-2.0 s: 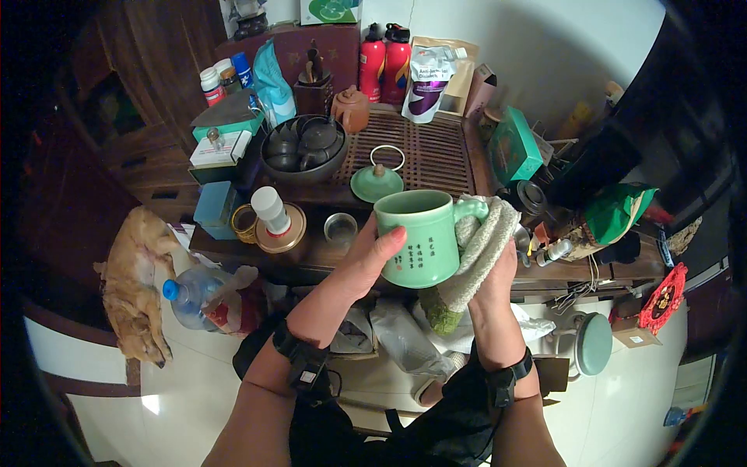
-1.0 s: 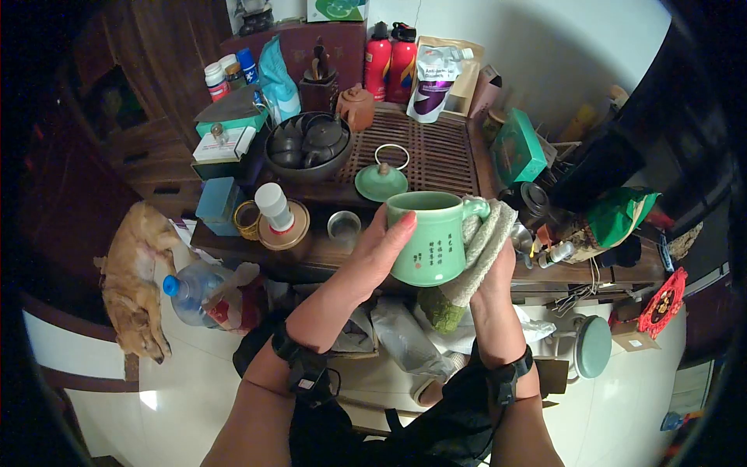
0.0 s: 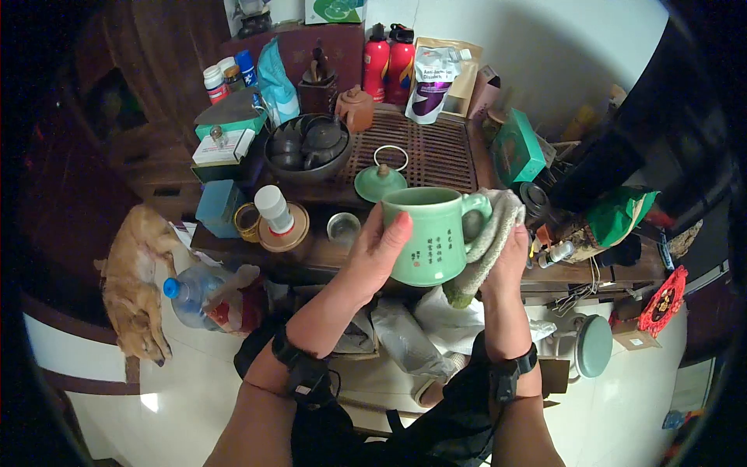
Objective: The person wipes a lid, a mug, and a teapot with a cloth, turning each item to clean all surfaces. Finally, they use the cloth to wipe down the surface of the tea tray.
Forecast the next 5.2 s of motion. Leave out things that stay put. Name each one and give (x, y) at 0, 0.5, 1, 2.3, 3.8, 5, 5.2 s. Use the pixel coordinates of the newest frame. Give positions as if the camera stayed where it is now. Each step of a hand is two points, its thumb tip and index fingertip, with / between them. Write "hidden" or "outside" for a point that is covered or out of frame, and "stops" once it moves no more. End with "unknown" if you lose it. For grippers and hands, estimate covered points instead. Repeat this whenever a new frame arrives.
green ceramic mug: (426, 236) (405, 218) (453, 236) (415, 212) (362, 195) (429, 252) (432, 246)
white and green cloth: (490, 239) (453, 223) (511, 250) (428, 289) (446, 244) (489, 226) (498, 228)
left hand: (404, 211)/(413, 198) (403, 216)/(390, 189) (444, 296)/(397, 185) (378, 220)/(415, 204) (304, 195)/(374, 166) (432, 270)/(418, 201) (432, 261)/(420, 198)
right hand: (506, 209)/(494, 196) (422, 256)/(455, 207) (490, 250)/(487, 205) (391, 284)/(415, 247) (458, 234)/(439, 206) (512, 207)/(482, 188) (530, 209)/(504, 187)

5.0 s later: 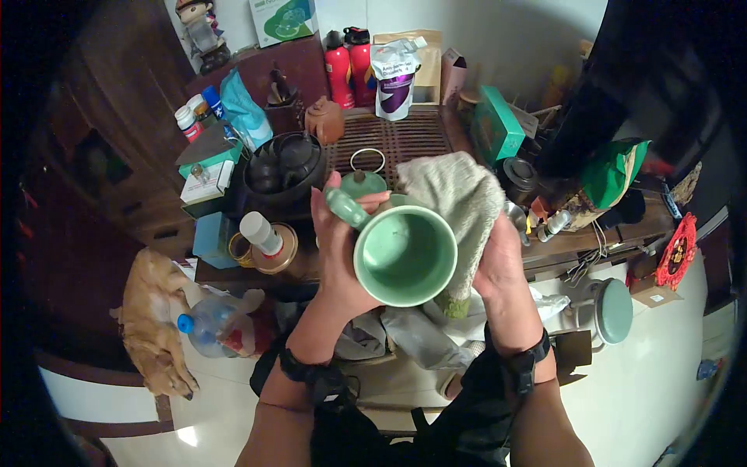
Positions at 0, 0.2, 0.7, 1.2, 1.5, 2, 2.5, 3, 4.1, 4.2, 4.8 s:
green ceramic mug: (403, 251) (405, 244) (395, 237) (374, 213) (399, 228) (354, 285) (377, 315) (402, 208) (426, 180) (424, 188) (416, 196)
green mug lid: (363, 186) (363, 186) (363, 186) (363, 186) (363, 186) (363, 186) (363, 186) (363, 186) (404, 154) (415, 157) (434, 166)
white and green cloth: (462, 212) (473, 213) (445, 228) (433, 257) (479, 230) (476, 264) (458, 309) (455, 265) (462, 235) stops
left hand: (413, 268)/(380, 202) (411, 259)/(381, 200) (409, 261)/(370, 193) (388, 245)/(335, 184) (404, 262)/(366, 191) (350, 290)/(389, 248) (381, 281)/(400, 262) (344, 192)/(360, 185) (375, 151)/(379, 129) (386, 152)/(393, 132) (419, 153)/(416, 137)
right hand: (484, 189)/(449, 175) (503, 186)/(472, 170) (447, 231)/(431, 192) (471, 201)/(441, 193) (511, 187)/(480, 181) (481, 243)/(446, 229) (437, 290)/(426, 289) (455, 215)/(441, 210) (456, 192)/(468, 198) (452, 195)/(465, 199) (453, 195)/(457, 195)

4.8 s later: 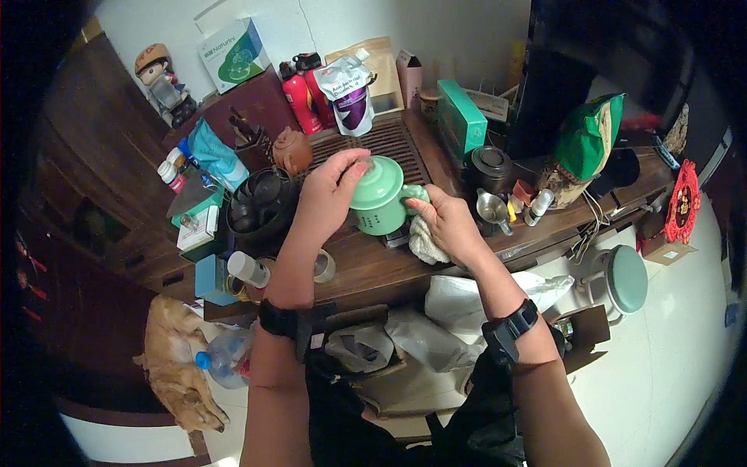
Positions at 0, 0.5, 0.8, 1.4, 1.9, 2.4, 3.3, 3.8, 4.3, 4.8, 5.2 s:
green ceramic mug: (381, 209) (388, 209) (379, 206) (339, 180) (352, 180) (342, 188) (336, 191) stops
green mug lid: (372, 182) (378, 179) (369, 177) (328, 155) (334, 152) (326, 163) stops
white and green cloth: (427, 243) (429, 241) (437, 245) (457, 217) (455, 216) (449, 213) (423, 173) (406, 124) (391, 121) (373, 126) (410, 121)
white and purple spouted pouch: (349, 97) (349, 97) (349, 97) (349, 97) (349, 97) (349, 97) (349, 97) (349, 97) (349, 97) (326, 108) (327, 108)
left hand: (365, 170)/(363, 154) (392, 210)/(362, 156) (384, 200)/(350, 159) (347, 168)/(305, 146) (358, 164)/(318, 148) (351, 177)/(302, 154) (378, 251)/(363, 216) (368, 254)/(361, 215) stops
right hand: (412, 202)/(419, 200) (413, 202)/(426, 203) (420, 189)/(423, 192) (474, 152)/(453, 165) (472, 153)/(454, 165) (466, 156)/(453, 157) (399, 184)/(407, 163) (391, 130)/(392, 117) (370, 129)/(369, 119) (358, 136)/(351, 125) (397, 125)/(397, 117)

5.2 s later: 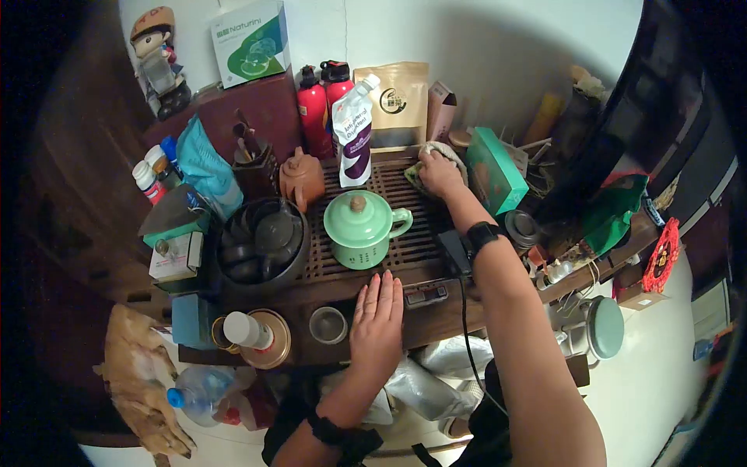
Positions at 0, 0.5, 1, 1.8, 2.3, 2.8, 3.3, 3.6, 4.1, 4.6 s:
white and green cloth: (437, 166) (444, 248) (417, 172) (423, 240) (434, 238) (389, 168) (427, 226) (401, 286) (382, 290) (382, 290)
left hand: (397, 321)/(396, 281) (401, 326)/(396, 283) (395, 321)/(394, 281) (397, 327)/(394, 283) (399, 330)/(393, 286) (389, 319)/(393, 283) (399, 331)/(394, 284) stops
right hand: (423, 168)/(422, 157) (428, 258)/(426, 236) (396, 176)/(399, 165) (420, 243)/(416, 223) (422, 222)/(421, 206) (380, 180)/(376, 160) (420, 231)/(420, 209) (405, 284)/(390, 261) (369, 183)/(396, 142) (343, 148)/(372, 107)

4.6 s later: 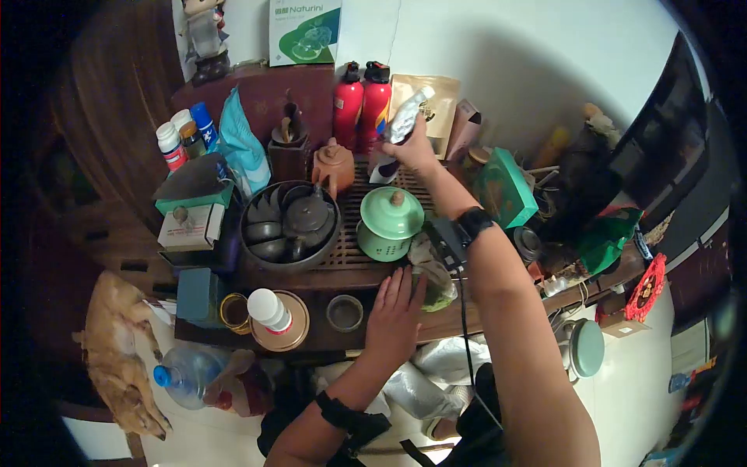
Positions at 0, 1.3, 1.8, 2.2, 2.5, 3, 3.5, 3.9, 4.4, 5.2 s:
green ceramic mug: (385, 236) (393, 235) (427, 221) (445, 209) stops
green mug lid: (392, 211) (399, 210) (437, 197) (454, 188) stops
white and green cloth: (432, 271) (432, 271) (432, 271) (432, 271) (432, 271) (462, 276) (386, 203) (375, 192) (360, 203) (377, 194)
white and purple spouted pouch: (397, 135) (453, 139) stops
left hand: (419, 323)/(422, 277) (420, 323)/(426, 277) (422, 318)/(422, 277) (426, 317)/(425, 276) (429, 314)/(426, 274) (450, 317)/(438, 266) (409, 316)/(401, 280) (405, 313)/(396, 276) (399, 310)/(392, 279) (398, 314)/(397, 290)
right hand: (380, 146)/(410, 113) (433, 214)/(433, 217) (467, 206)/(464, 210) (483, 198)/(480, 204) (483, 200)/(481, 205) (456, 280)/(459, 254) (408, 148)/(412, 124) (383, 164)/(398, 150) (357, 165)/(349, 154) (388, 183)/(388, 178)

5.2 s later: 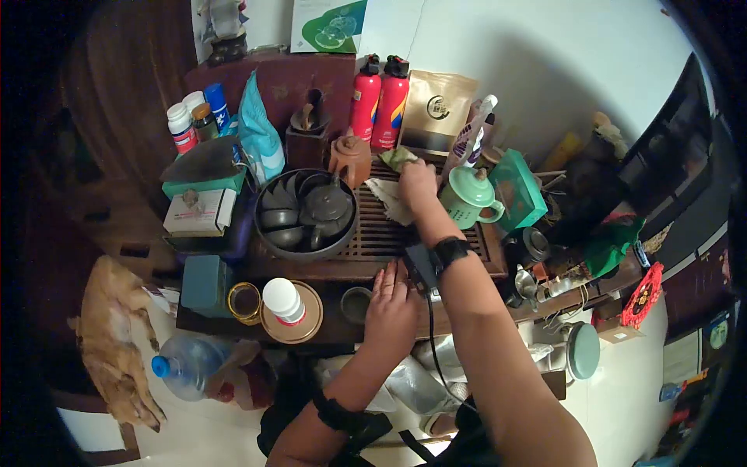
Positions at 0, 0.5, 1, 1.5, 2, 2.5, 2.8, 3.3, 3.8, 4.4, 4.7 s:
white and green cloth: (393, 187) (385, 191) (389, 198) (380, 242) (378, 167) (378, 236) (388, 215) (384, 232) (384, 232) (384, 232) (400, 236)
brown clay teapot: (350, 159) (350, 159) (350, 159) (350, 159) (350, 159) (350, 159) (350, 159) (350, 155) (365, 166) (399, 182) (399, 182)
thin white ring: (398, 226) (398, 226) (398, 226) (398, 226) (398, 226) (390, 247) stops
right hand: (403, 177)/(403, 172) (395, 167)/(400, 162) (401, 182)/(396, 170) (402, 246)/(396, 229) (384, 164)/(386, 153) (402, 237)/(385, 225) (398, 226)/(389, 211) (345, 169)/(363, 171) (376, 170)/(379, 183) (392, 222)/(421, 205) (418, 248)/(422, 227)

